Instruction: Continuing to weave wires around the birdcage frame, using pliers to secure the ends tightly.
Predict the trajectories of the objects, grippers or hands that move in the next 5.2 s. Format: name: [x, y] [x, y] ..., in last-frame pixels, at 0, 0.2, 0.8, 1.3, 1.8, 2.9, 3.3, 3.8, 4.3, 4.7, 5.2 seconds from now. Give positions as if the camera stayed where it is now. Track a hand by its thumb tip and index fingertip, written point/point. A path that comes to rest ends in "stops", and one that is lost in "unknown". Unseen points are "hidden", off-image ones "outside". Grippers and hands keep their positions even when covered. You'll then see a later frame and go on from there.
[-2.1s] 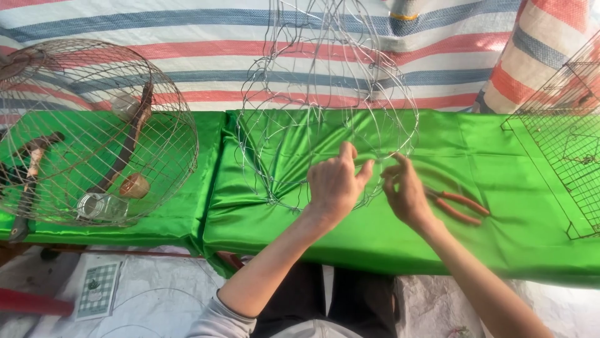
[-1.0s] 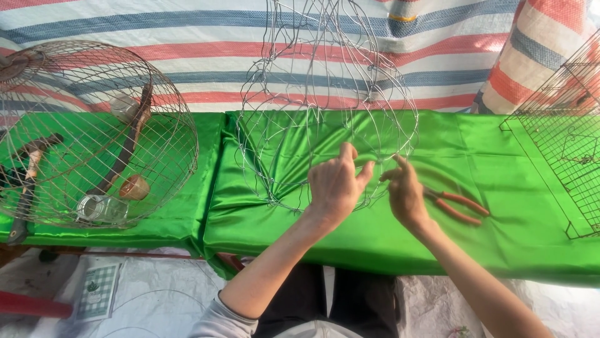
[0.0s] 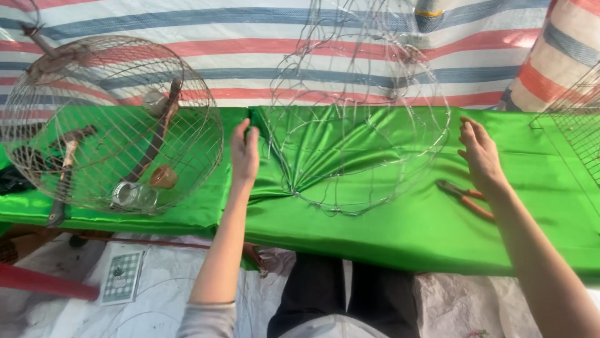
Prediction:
silver wire birdcage frame: [359, 108] [367, 108] [366, 113] [367, 118] [366, 119] [364, 119] [365, 120] [366, 120] [364, 121] [363, 122] [366, 113]
left hand: [255, 128]/[249, 118] [274, 136]/[274, 124] [287, 182]/[292, 181] [329, 176]/[350, 184] [331, 179]/[345, 191] [331, 183]/[350, 199] [329, 181]/[345, 201] [327, 183]/[345, 198] [331, 192]/[345, 193] [327, 199]/[328, 183] [347, 178]/[355, 161]
right hand: [465, 126]/[462, 117] [460, 125]/[453, 119] [519, 122]/[510, 116] [374, 130]/[377, 116] [369, 119]/[376, 132] [359, 131]/[367, 126] [357, 134]/[361, 134] [375, 117]/[368, 115] [406, 101]/[395, 94] [375, 160]/[373, 159] [354, 175]/[354, 166]

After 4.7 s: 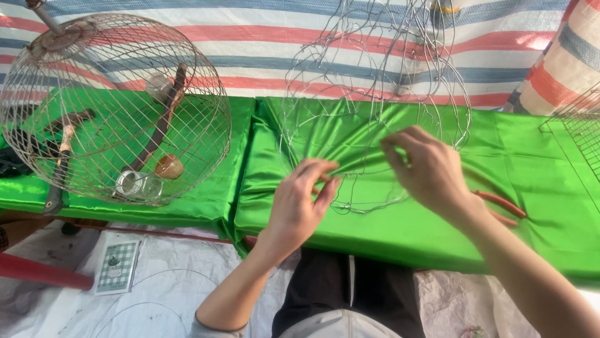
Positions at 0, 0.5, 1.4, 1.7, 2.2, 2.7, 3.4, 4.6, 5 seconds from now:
silver wire birdcage frame: [377, 105] [378, 98] [380, 98] [381, 99] [383, 101] [381, 100] [379, 99] [378, 102] [387, 98]
left hand: [337, 183]/[338, 167] [355, 164]/[364, 147] [363, 167]/[368, 159] [360, 166]/[366, 162] [360, 167]/[367, 166] [359, 164]/[368, 163] [341, 159]/[356, 141] [298, 130]/[284, 104] [293, 119]/[279, 89]
right hand: [385, 146]/[383, 145] [363, 161]/[362, 152] [373, 158]/[369, 132] [375, 159]/[370, 136] [380, 156]/[371, 141] [379, 154]/[369, 141] [391, 149]/[378, 132] [474, 93]/[461, 96] [502, 89]/[488, 87]

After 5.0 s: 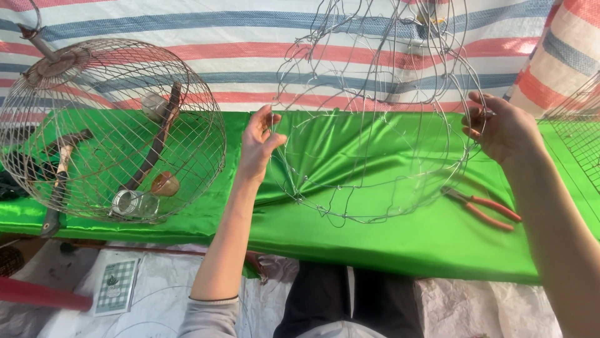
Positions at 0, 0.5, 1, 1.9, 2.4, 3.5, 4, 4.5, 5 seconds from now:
silver wire birdcage frame: [375, 111] [383, 110] [377, 110] [389, 126] [407, 130] [408, 119] [398, 112] stops
left hand: [284, 134]/[270, 106] [290, 114]/[286, 96] [286, 110]/[290, 85] [278, 108]/[277, 105] [288, 141]/[273, 128] [298, 120]/[288, 107] [275, 149]/[264, 135] [275, 173]/[257, 160] [279, 154]/[267, 140]
right hand: [484, 98]/[471, 97] [496, 103]/[486, 102] [477, 134]/[471, 130] [488, 141]/[475, 135] [512, 149]/[496, 143] [505, 132]/[493, 127] [496, 134]/[473, 135] [495, 133]/[483, 139] [502, 140]/[489, 140]

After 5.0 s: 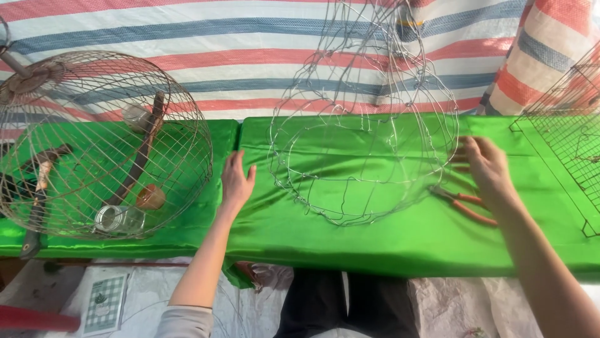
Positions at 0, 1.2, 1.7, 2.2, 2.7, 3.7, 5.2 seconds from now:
silver wire birdcage frame: [366, 118] [358, 118] stops
left hand: [255, 164]/[243, 151] [350, 81]/[330, 35] [349, 59]/[354, 51] [361, 59]/[362, 64] [365, 64]/[364, 70] [361, 58]/[361, 59] [361, 79]/[326, 14]
right hand: [467, 144]/[456, 143] [363, 70]/[401, 17] [365, 57]/[365, 44] [366, 57]/[367, 51] [360, 54]/[366, 64] [363, 56]/[369, 67] [365, 87]/[377, 22]

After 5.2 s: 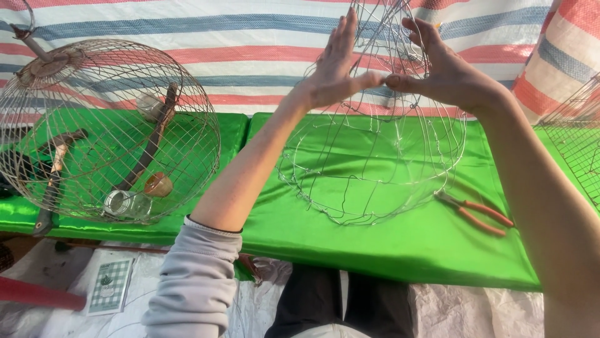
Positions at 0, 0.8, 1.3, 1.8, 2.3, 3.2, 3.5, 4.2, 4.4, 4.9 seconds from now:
left hand: [385, 78]/[354, 10] [382, 45]/[349, 8] [360, 40]/[340, 4] [362, 65]/[340, 23] [354, 80]/[331, 28] [358, 81]/[320, 30] [297, 69]/[287, 52] [286, 108]/[285, 108] [287, 113]/[288, 108] [284, 115]/[287, 107]
right hand: [390, 86]/[406, 20] [389, 84]/[402, 22] [401, 66]/[412, 19] [392, 57]/[412, 17] [403, 72]/[429, 22] [406, 88]/[435, 32] [480, 62]/[475, 45] [465, 95]/[465, 88] [472, 102]/[466, 100] [450, 121]/[463, 99]

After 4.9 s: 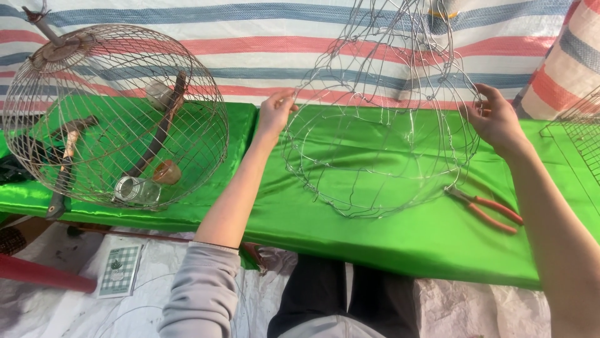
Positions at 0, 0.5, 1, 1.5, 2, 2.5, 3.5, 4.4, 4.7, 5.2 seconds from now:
silver wire birdcage frame: [383, 111] [383, 111] [381, 107] [369, 110] [363, 114] [370, 117] [365, 113] [360, 123] [360, 122] [352, 123]
left hand: [294, 99]/[296, 91] [295, 98]/[300, 90] [284, 85]/[289, 78] [275, 86]/[279, 79] [271, 78]/[274, 73] [293, 148]/[272, 99] [278, 105]/[279, 62] [270, 140]/[266, 98] [268, 141]/[270, 106] [265, 102]/[256, 81]
right hand: [461, 107]/[476, 85] [475, 105]/[474, 83] [484, 91]/[484, 70] [469, 106]/[474, 80] [442, 120]/[461, 91] [421, 113]/[440, 61] [459, 89]/[456, 56] [446, 76]/[430, 77] [429, 88]/[431, 73] [451, 144]/[455, 130]

